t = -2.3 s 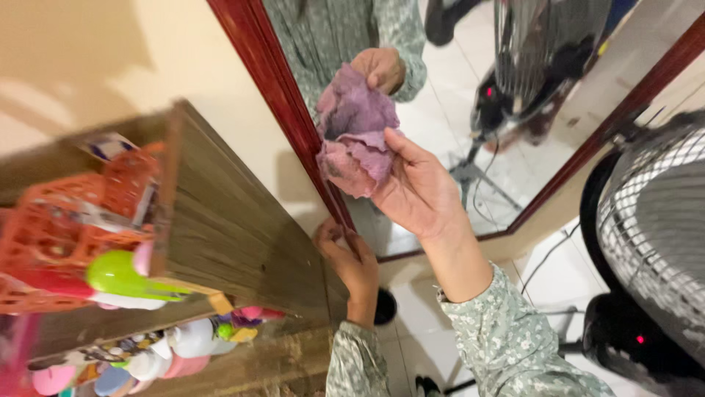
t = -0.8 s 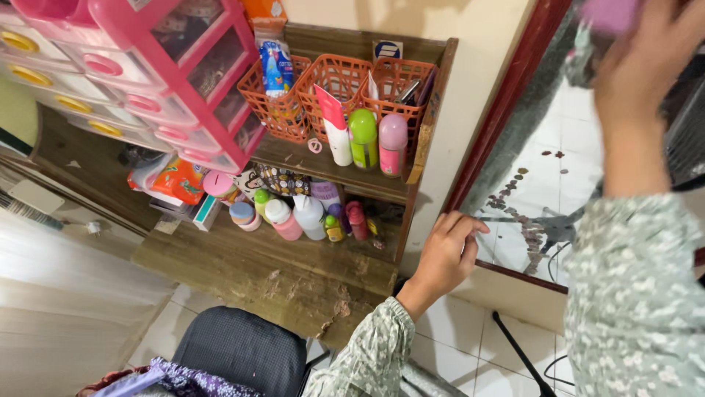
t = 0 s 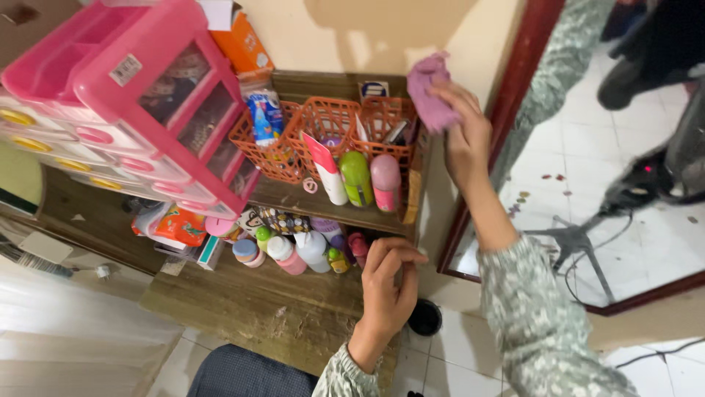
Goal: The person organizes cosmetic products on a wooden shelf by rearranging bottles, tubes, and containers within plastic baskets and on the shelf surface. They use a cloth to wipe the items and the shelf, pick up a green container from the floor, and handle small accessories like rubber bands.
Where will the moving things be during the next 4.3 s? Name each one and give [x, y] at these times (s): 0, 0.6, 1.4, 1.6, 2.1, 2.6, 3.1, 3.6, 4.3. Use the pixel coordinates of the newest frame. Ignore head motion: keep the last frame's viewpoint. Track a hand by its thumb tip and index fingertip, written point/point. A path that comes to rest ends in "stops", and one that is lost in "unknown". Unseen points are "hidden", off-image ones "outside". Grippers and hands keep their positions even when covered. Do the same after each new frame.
purple cloth: [430, 93] [359, 49] [446, 75] [480, 96] [611, 172] [449, 208] [435, 225] [458, 160] [426, 219]
left hand: [409, 261]/[420, 258] [351, 248]/[357, 243] [333, 229]/[337, 226] [353, 231]/[357, 226] [367, 230]/[372, 225] [384, 231]/[389, 226] [388, 223]/[396, 208] [389, 217]/[398, 194] [333, 233]/[343, 217]
right hand: [450, 118]/[431, 87] [385, 36]/[362, 23] [491, 106]/[453, 75] [464, 147]/[457, 126] [611, 116]/[615, 93] [439, 217]/[446, 187] [432, 226]/[410, 208] [439, 175]/[425, 172] [417, 237]/[434, 212]

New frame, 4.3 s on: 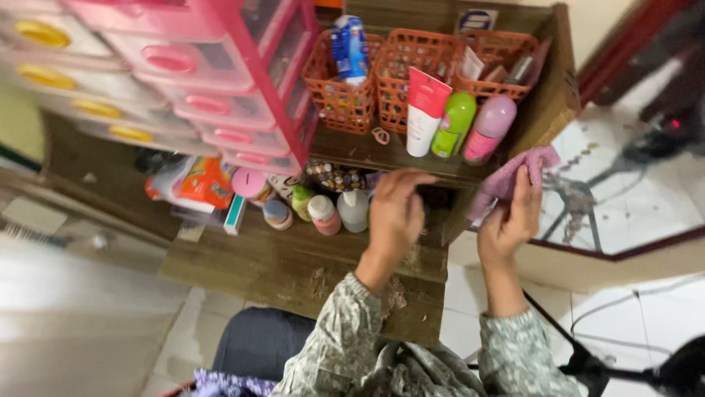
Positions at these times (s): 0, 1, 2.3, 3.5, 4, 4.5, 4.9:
purple cloth: [511, 179] [494, 183] [315, 145] [418, 184] [591, 107] [538, 195] [424, 174]
left hand: [414, 197]/[430, 178] [501, 146]/[504, 127] [304, 200]/[309, 192] [400, 156]/[407, 139] [443, 174]/[455, 163] [425, 171]/[441, 159] [385, 174]/[397, 163]
right hand: [498, 198]/[525, 170] [497, 174]/[489, 156] [309, 177]/[304, 149] [409, 207]/[413, 186] [578, 104]/[608, 73] [531, 183]/[535, 157] [414, 197]/[415, 175]

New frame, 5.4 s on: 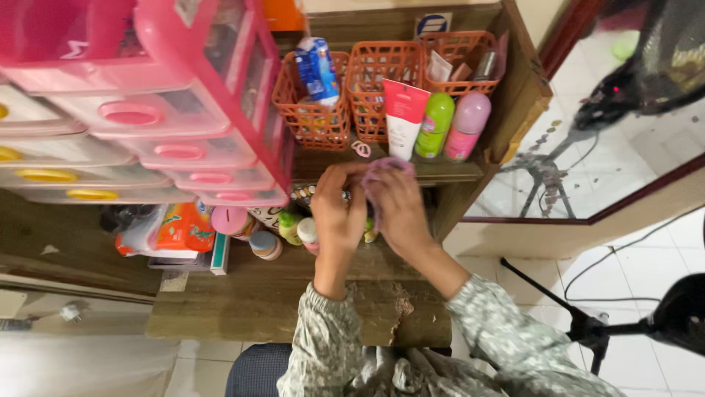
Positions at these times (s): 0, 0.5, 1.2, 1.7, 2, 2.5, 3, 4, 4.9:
purple cloth: [384, 174] [424, 175] [388, 159] [401, 163] [387, 165] [392, 161] [445, 173] [426, 157] [462, 182]
red and white tube: [403, 119] [403, 119] [339, 140] [321, 138] [328, 135] [331, 139] [335, 133] stops
green roll-on bottle: [434, 126] [434, 126] [434, 126] [434, 126] [434, 126] [434, 126] [434, 126] [396, 133] [406, 128]
left hand: [355, 183]/[362, 171] [408, 138]/[371, 104] [343, 146]/[321, 133] [325, 145]/[300, 129] [333, 149]/[312, 131] [337, 160]/[317, 144] [445, 145]/[429, 109] [405, 145]/[386, 115] [411, 141]/[394, 104]
right hand: [374, 203]/[370, 182] [412, 201]/[410, 186] [373, 190]/[375, 164] [394, 210]/[390, 175] [380, 200]/[377, 180] [383, 200]/[378, 180] [433, 211]/[428, 179] [417, 198]/[414, 169] [456, 214]/[452, 194]

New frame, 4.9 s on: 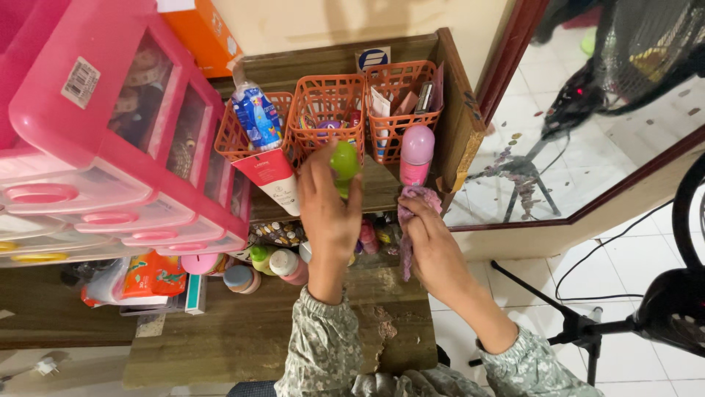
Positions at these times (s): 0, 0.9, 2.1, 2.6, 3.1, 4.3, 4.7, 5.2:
purple cloth: [416, 207] [426, 200] [411, 168] [426, 174] [398, 174] [383, 189] [378, 191] [400, 189]
green roll-on bottle: [344, 167] [321, 162] stops
pink roll-on bottle: [415, 156] [415, 156] [363, 185] [357, 195] [342, 207] [326, 278] [358, 287] [360, 297]
left hand: [356, 174]/[332, 141] [426, 177]/[398, 148] [384, 196]/[342, 160] [379, 203]/[338, 168] [370, 211]/[326, 176] [342, 288]/[327, 260] [369, 295]/[360, 272] [362, 292]/[342, 265]
right hand: [414, 240]/[407, 221] [413, 246]/[405, 207] [389, 206]/[396, 178] [392, 203]/[405, 190] [383, 212]/[388, 186] [365, 229]/[366, 201] [367, 219]/[362, 205] [399, 228]/[392, 197]

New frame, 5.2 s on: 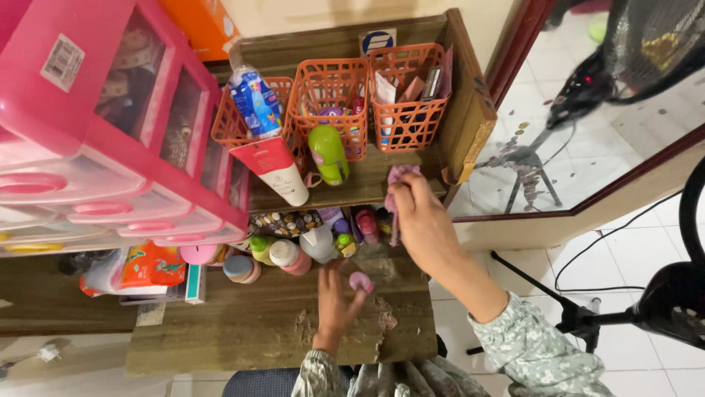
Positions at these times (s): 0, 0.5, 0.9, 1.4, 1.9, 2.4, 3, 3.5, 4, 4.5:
purple cloth: [401, 181] [419, 165] [419, 166] hidden hidden hidden hidden hidden hidden hidden
orange plastic basket with makeup: [408, 96] [408, 96] [407, 91] [420, 66] [419, 48] [427, 52] [414, 59] [417, 71] [414, 75] [419, 65]
left hand: [362, 286]/[341, 259] [407, 111]/[408, 83] [405, 114]/[410, 97] [419, 80]/[422, 65] [415, 66]/[416, 47] [423, 70]/[424, 48] [411, 75]/[412, 57] [415, 82]/[413, 63] [411, 78]/[409, 59] [415, 76]/[412, 54]
right hand: [400, 221]/[393, 189] [400, 218]/[402, 186] [398, 222]/[405, 183] [371, 201]/[375, 163] [355, 165]/[371, 140] [362, 159]/[372, 146] [378, 183]/[395, 149] [379, 218]/[379, 194] [368, 187]/[376, 151] [363, 132]/[374, 116]

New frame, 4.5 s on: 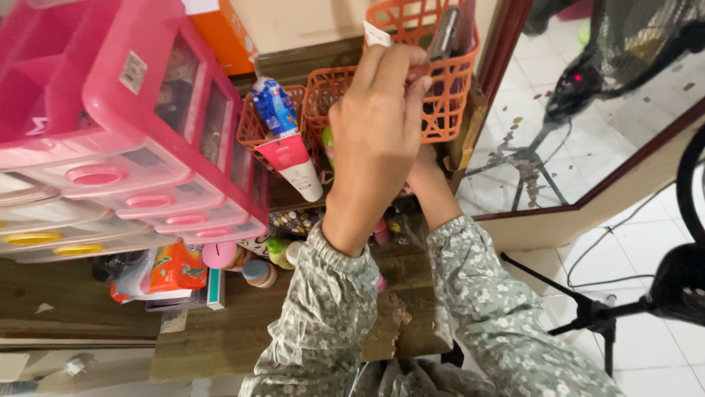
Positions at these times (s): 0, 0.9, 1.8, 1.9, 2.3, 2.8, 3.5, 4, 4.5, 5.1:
purple cloth: hidden [426, 196] [425, 188] [425, 187] [421, 184] [414, 201] [425, 222] [456, 235] [489, 249] [459, 241]
green roll-on bottle: [328, 144] [328, 144] [328, 144] [328, 144] [328, 144] [345, 139] [389, 156] [400, 148] [392, 148] [418, 147]
orange plastic basket with makeup: [425, 66] [423, 84] [414, 109] stops
left hand: [422, 77]/[418, 58] [426, 93]/[424, 79] [419, 116]/[417, 107] [418, 118]/[419, 107] [412, 130]/[414, 101] [358, 149]/[338, 116] [403, 166]/[389, 128] [413, 155]/[398, 123] [413, 160]/[380, 127] [436, 158]/[400, 130]
right hand: [373, 134]/[382, 121] [394, 207]/[394, 176] [420, 210]/[427, 169] [421, 211]/[428, 169] [417, 212]/[423, 172] [415, 201]/[424, 158] [423, 219]/[426, 168] [450, 215]/[435, 172] [491, 229]/[481, 186] [471, 213]/[449, 175]

